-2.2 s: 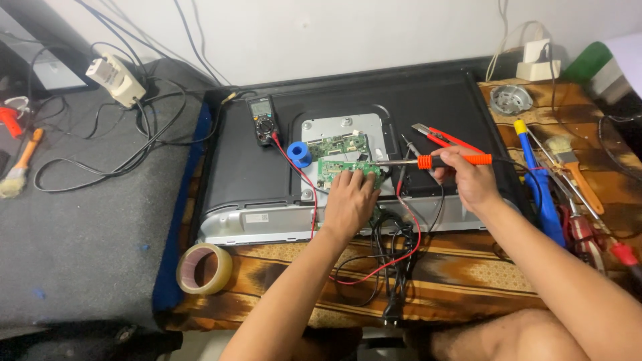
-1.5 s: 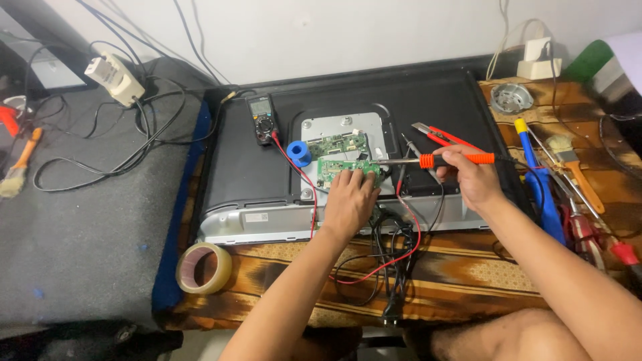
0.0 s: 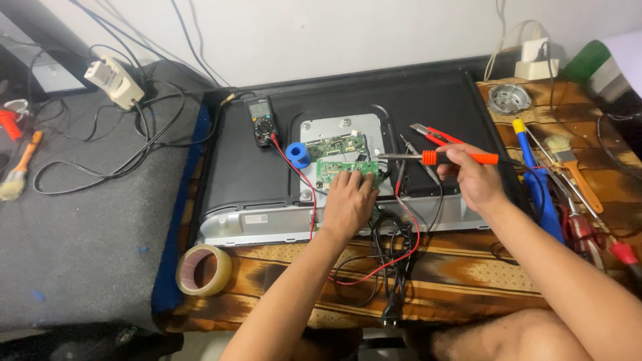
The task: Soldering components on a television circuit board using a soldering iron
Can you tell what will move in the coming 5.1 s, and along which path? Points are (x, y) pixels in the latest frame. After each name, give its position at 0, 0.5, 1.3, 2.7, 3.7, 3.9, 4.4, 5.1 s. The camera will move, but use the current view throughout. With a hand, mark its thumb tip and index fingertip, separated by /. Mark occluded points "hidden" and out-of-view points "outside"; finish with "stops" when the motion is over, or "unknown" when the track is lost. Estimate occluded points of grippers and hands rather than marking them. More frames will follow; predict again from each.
orange-handled soldering iron: (431, 157) (426, 137) (428, 162) stops
right hand: (449, 151)/(440, 147) (434, 142)/(432, 132) (445, 155)/(436, 154) (437, 150)/(432, 152) (443, 152)/(434, 153) stops

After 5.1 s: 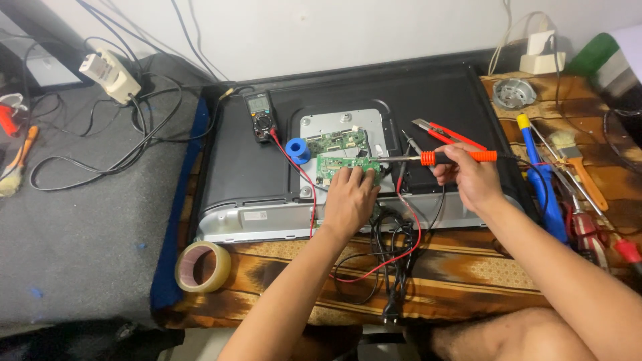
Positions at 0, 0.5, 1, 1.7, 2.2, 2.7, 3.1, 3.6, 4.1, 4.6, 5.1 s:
orange-handled soldering iron: (429, 158) (429, 158) (429, 158) (430, 159) (430, 157) (441, 146) (420, 130) (437, 152) (429, 156) (429, 158) (436, 154)
right hand: (447, 149)/(437, 149) (448, 148)/(437, 149) (447, 148)/(437, 149) (446, 148)/(437, 151) (446, 145)/(437, 150) (464, 136)/(450, 140) (426, 138)/(428, 125) (458, 141)/(449, 141) (447, 144)/(438, 147) (446, 148)/(438, 149) (453, 146)/(445, 143)

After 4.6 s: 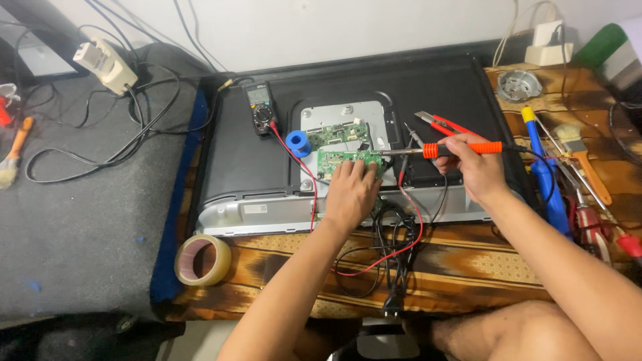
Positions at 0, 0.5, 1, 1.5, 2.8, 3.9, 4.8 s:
right hand: (449, 141)/(441, 142) (456, 139)/(448, 136) (450, 143)/(442, 141) (445, 146)/(439, 143) (460, 139)/(451, 132) (447, 145)/(440, 142) (442, 147)/(438, 141)

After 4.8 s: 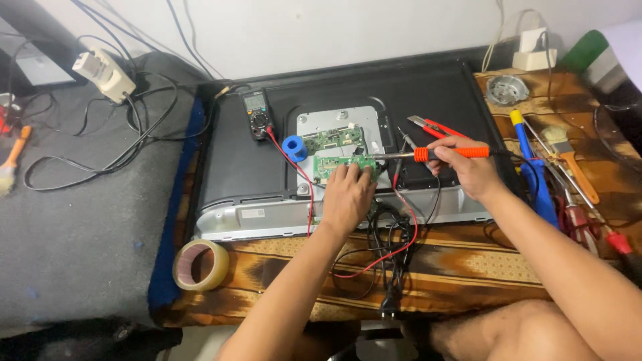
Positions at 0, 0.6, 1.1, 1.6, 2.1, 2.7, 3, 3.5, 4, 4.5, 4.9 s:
orange-handled soldering iron: (423, 154) (424, 153) (438, 130) (425, 152) (425, 153) (427, 154) (427, 153) (449, 132) (445, 134) (438, 141) (445, 133)
green circuit board with blue VGA port: (345, 167) (344, 167) (344, 167) (344, 167) (344, 168) (344, 167) (344, 167) (331, 147) (334, 205) (350, 208) (351, 203)
left hand: (375, 184)/(368, 168) (375, 185)/(368, 169) (373, 186)/(369, 170) (378, 185)/(369, 169) (376, 184)/(368, 168) (375, 185)/(368, 169) (376, 185)/(369, 169) (362, 158)/(347, 144) (383, 205)/(372, 192) (382, 189)/(367, 179) (376, 163)/(339, 160)
right hand: (435, 150)/(430, 145) (437, 148)/(432, 143) (452, 131)/(448, 122) (442, 145)/(433, 142) (442, 145)/(433, 143) (444, 145)/(435, 143) (444, 145)/(434, 143) (471, 128)/(461, 123) (465, 131)/(456, 127) (457, 137)/(449, 133) (464, 133)/(455, 127)

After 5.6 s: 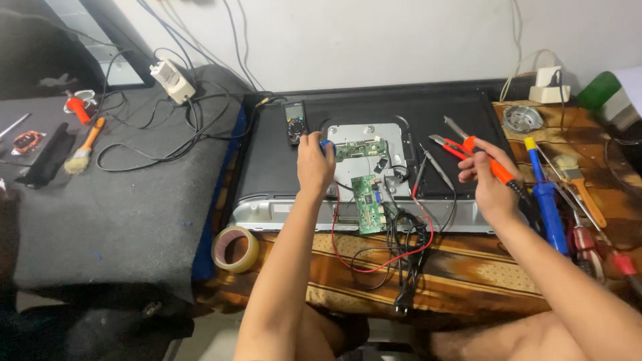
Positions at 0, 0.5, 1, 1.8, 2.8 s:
orange-handled soldering iron: (471, 145) (378, 176) (378, 162) (354, 154) (385, 168)
green circuit board with blue VGA port: (370, 204) (365, 205) (356, 191) (347, 171) (348, 169)
blue solder wire spool: (326, 148) (315, 187) (314, 191) (304, 175) (315, 183)
left hand: (330, 146)/(320, 134) (325, 180)/(323, 179) (322, 182)/(322, 182) (311, 162)/(311, 163) (315, 178)/(317, 170)
right hand: (481, 151)/(475, 140) (375, 202)/(369, 184) (373, 183)/(370, 170) (351, 186)/(345, 160) (402, 158)/(395, 164)

